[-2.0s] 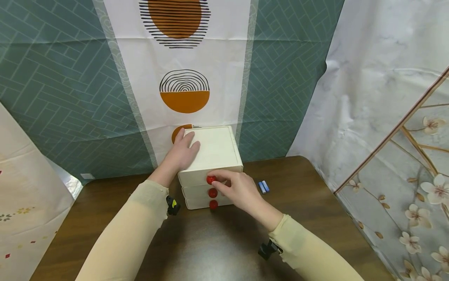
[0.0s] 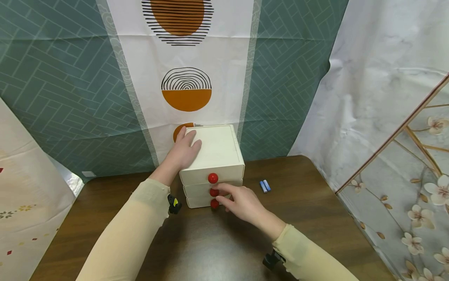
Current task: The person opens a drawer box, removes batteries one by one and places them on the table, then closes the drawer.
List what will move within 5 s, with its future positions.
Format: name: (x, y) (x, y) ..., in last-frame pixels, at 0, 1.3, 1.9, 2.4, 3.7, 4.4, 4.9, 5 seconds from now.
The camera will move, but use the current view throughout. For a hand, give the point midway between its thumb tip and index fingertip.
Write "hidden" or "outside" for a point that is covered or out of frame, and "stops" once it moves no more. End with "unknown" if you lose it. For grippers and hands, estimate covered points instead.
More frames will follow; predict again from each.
cream middle drawer with red knob: (210, 190) (211, 189) (211, 190) (211, 190) (214, 196) (214, 201) (215, 203) (215, 205)
right hand: (213, 195) (210, 193) (210, 193) (210, 194) (211, 208) (212, 216) (213, 221) (214, 223)

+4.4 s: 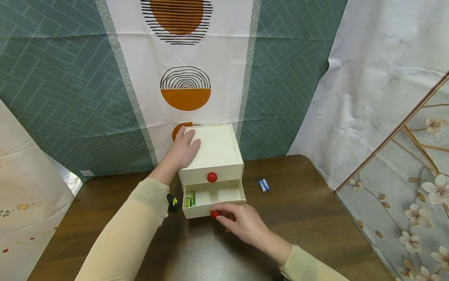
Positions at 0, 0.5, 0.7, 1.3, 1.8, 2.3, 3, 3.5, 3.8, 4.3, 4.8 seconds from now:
cream middle drawer with red knob: (213, 200) (214, 202) (214, 204) (215, 208) (215, 212) (216, 215) stops
right hand: (211, 215) (212, 220) (213, 222) (214, 230) (214, 237) (216, 242) (216, 245) (217, 248) (217, 249) (218, 245) (217, 231)

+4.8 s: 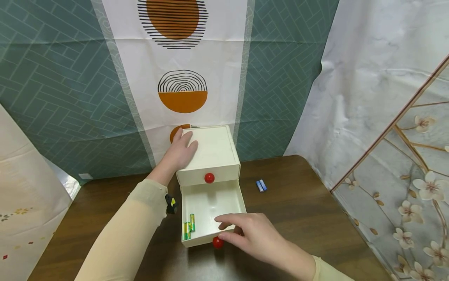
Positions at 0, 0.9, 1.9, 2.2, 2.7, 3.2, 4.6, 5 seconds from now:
right hand: (214, 230) (203, 210) (192, 214) (191, 219) (190, 225) (188, 228) (192, 226) (192, 227)

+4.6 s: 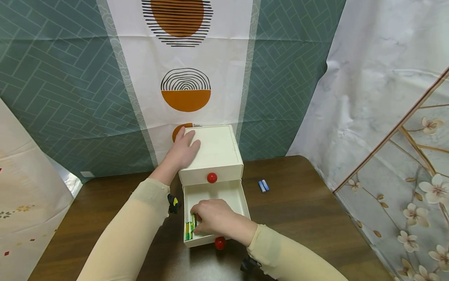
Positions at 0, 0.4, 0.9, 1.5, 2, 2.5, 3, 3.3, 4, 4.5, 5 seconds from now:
green and yellow battery: (194, 222) (195, 222) (194, 221) (196, 217) (201, 215) (212, 212) (222, 207) (229, 204) (243, 199) (253, 195) (264, 196)
right hand: (194, 226) (194, 227) (195, 225) (198, 222) (201, 220) (212, 216) (220, 211) (227, 208) (240, 201) (251, 197) (262, 199)

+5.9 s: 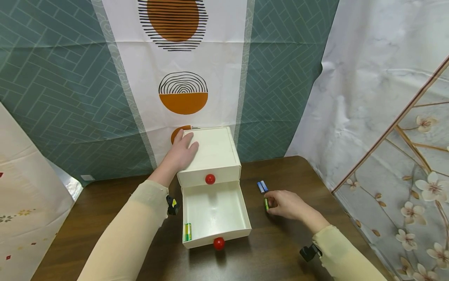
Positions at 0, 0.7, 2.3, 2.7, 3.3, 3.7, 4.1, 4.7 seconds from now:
right hand: (264, 206) (264, 209) (264, 208) (265, 202) (257, 194) (250, 193) (243, 196) (230, 203)

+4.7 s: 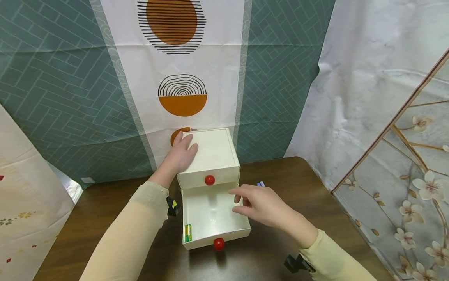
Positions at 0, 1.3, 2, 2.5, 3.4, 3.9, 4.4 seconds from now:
right hand: (229, 203) (204, 216) (196, 222) (194, 227) (194, 235) (189, 235) (189, 233)

